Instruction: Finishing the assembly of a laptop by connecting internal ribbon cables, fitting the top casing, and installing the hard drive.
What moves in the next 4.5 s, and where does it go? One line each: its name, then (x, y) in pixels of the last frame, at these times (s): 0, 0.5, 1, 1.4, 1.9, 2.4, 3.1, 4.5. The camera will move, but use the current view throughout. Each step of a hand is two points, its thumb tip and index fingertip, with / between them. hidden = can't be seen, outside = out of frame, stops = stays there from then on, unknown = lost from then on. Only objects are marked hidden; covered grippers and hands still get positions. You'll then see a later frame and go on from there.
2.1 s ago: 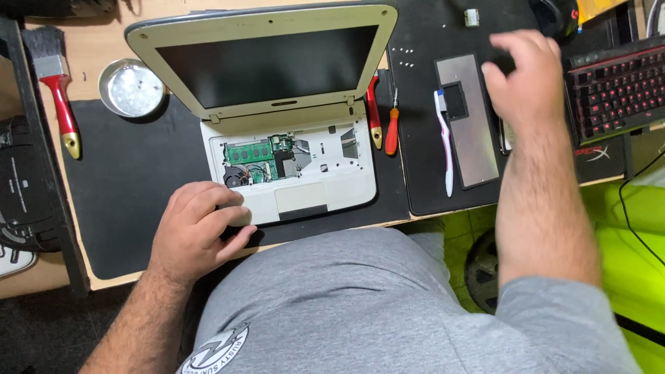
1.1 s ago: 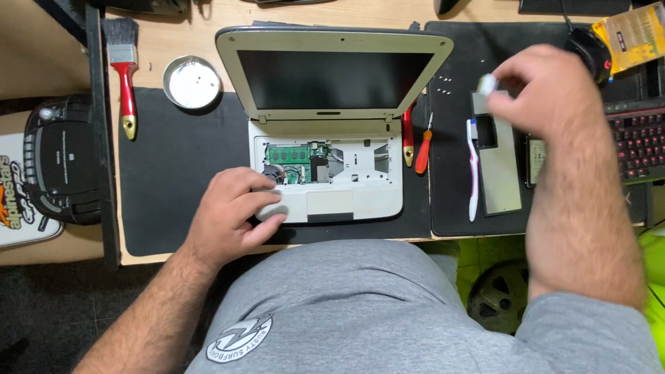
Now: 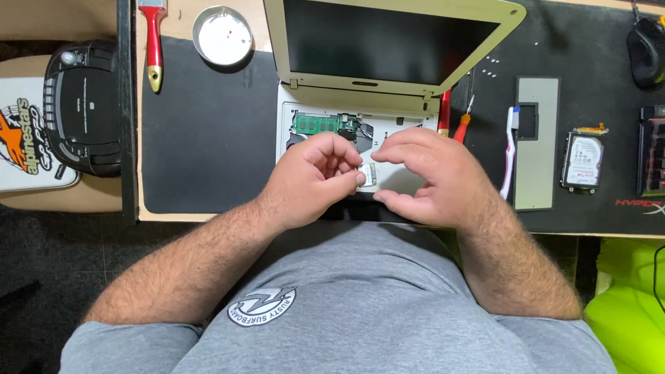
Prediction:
small wireless card with white label: (367, 175) (364, 180) (361, 150) (353, 144) stops
left hand: (354, 174)/(358, 162) (356, 176)/(356, 163) (311, 130)/(307, 128) (328, 128)/(313, 129) (329, 123)/(312, 132) (330, 127)/(315, 134) (339, 146)/(329, 140) (348, 143)/(338, 138)
right hand: (378, 193)/(374, 161) (374, 189)/(373, 170) (372, 158)/(373, 142) (366, 153)/(364, 138) (362, 155)/(362, 139) (363, 153)/(359, 138) (360, 144)/(359, 138) (360, 137)/(362, 139)

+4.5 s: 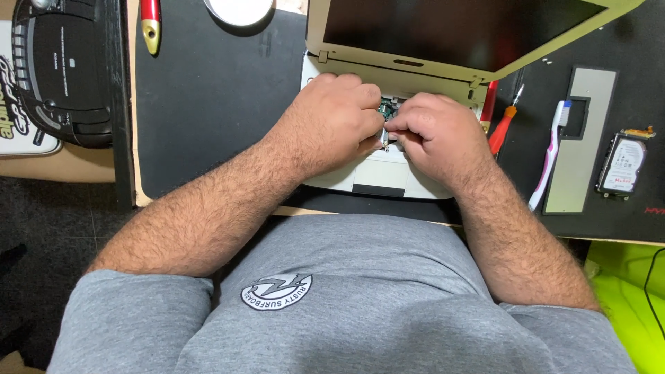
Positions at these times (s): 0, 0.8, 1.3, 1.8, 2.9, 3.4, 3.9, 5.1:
small wireless card with white label: (384, 138) (383, 139) (382, 136) hidden (382, 111) (362, 94) (366, 94) (403, 134)
left hand: (377, 133)/(367, 127) (377, 140)/(369, 127) (386, 132)/(367, 128) (382, 125)/(366, 125) (378, 103)/(384, 99) (355, 89)/(359, 88) (357, 91)/(367, 86) (398, 129)/(386, 108)
right hand: (389, 126)/(392, 128) (393, 138)/(396, 138) (392, 143)/(389, 137) (392, 140)/(386, 131) (458, 125)/(443, 119) (391, 144)/(391, 143) (382, 136)/(390, 143) (417, 151)/(426, 130)

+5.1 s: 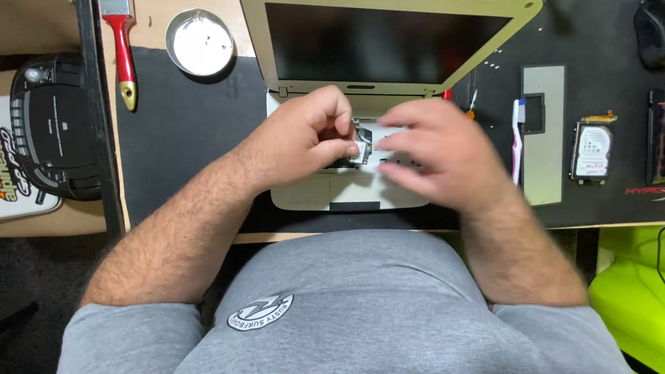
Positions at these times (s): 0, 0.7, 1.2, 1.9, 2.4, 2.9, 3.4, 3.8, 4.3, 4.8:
small wireless card with white label: (359, 153) (358, 171) (356, 159) (345, 155) (344, 153) (349, 154) stops
left hand: (355, 148)/(339, 132) (321, 131)/(313, 140) (319, 131)/(310, 137) (322, 138)/(314, 140) (319, 139)/(314, 141) (338, 150)/(323, 150) (340, 150)/(331, 155) (338, 152)/(332, 158) (341, 150)/(332, 154) (329, 152)/(330, 161)
right hand: (376, 166)/(380, 146) (371, 179)/(368, 172) (364, 169)/(368, 165) (351, 163)/(349, 158) (357, 159)/(350, 159) (356, 154)/(359, 156) (355, 154)/(360, 151) (372, 147)/(365, 138) (361, 144)/(367, 138) (367, 141)/(372, 138)

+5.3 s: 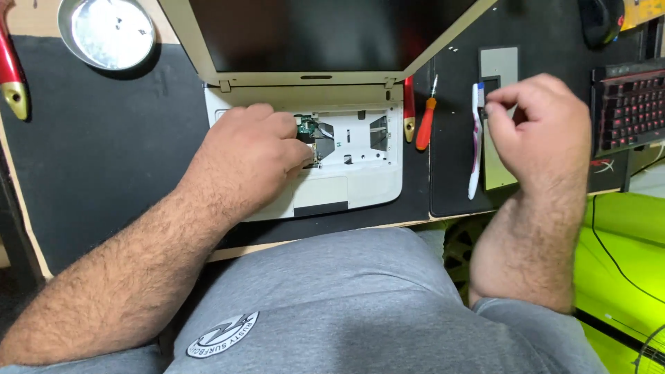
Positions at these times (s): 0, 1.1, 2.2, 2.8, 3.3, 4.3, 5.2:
red and orange screwdriver: (428, 114) (428, 114) (428, 114) (428, 114) (427, 116) (384, 137) (380, 144)
tiny silver screw: hidden (347, 192) (340, 200) (331, 184) (324, 172) (310, 147) (312, 149)
left hand: (288, 154)/(296, 159) (337, 186)/(343, 186) (338, 198)/(335, 202) (322, 182)/(318, 189) (313, 164)/(310, 172) (300, 141)/(299, 152) (306, 145)/(304, 152)
right hand: (495, 106)/(490, 98) (351, 190)/(352, 192) (343, 201)/(342, 202) (441, 130)/(434, 126) (428, 152)/(417, 122) (404, 145)/(447, 120) (391, 156)/(433, 138)

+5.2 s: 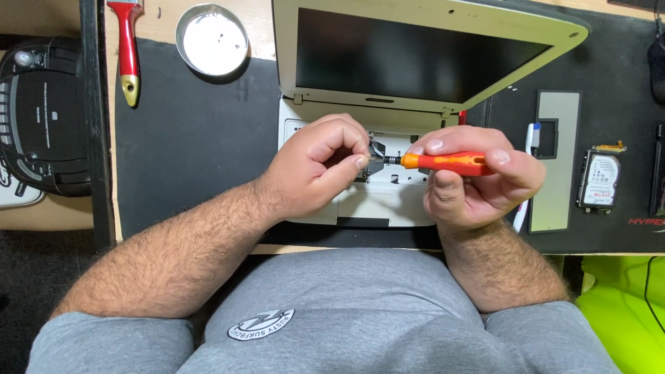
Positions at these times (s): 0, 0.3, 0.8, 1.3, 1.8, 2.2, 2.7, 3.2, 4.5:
red and orange screwdriver: (436, 162) (442, 158) (420, 158) (383, 157) (377, 155) (371, 157) (373, 158) (382, 152) (376, 155)
left hand: (363, 155)/(360, 161) (343, 155)/(360, 150) (346, 177)/(355, 170) (348, 182)/(352, 171) (348, 178)/(345, 174) (349, 180)/(350, 174) (350, 180)/(349, 174) (349, 179)/(351, 173) (350, 173)/(344, 169)
right hand: (445, 174)/(491, 161) (458, 169)/(502, 157) (422, 165)/(445, 151) (383, 163)/(390, 152) (379, 161)/(386, 151) (390, 170)/(380, 147) (370, 173)/(383, 161) (390, 164)/(409, 152) (376, 164)/(390, 155)

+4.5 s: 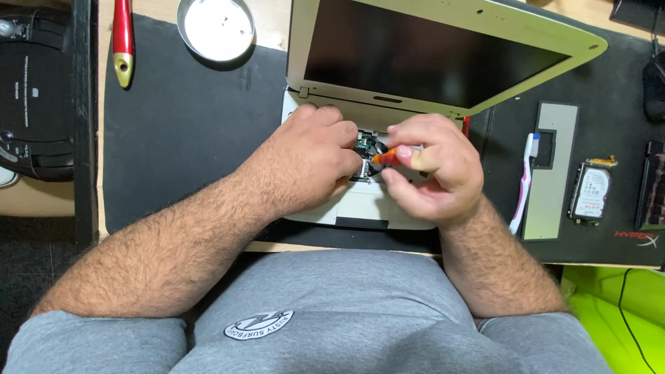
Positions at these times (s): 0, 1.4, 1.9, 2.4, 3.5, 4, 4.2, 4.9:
red and orange screwdriver: (388, 158) (513, 143) (508, 145) stops
left hand: (352, 174)/(347, 169) (340, 157)/(334, 165) (345, 156)/(341, 159) (345, 152)/(341, 158) (351, 174)/(344, 176) (352, 174)/(344, 175) (353, 169)/(350, 173) (338, 168)/(344, 175)
right hand: (384, 166)/(400, 158) (488, 151)/(491, 153) (376, 158)/(378, 154) (376, 158)/(382, 157) stops

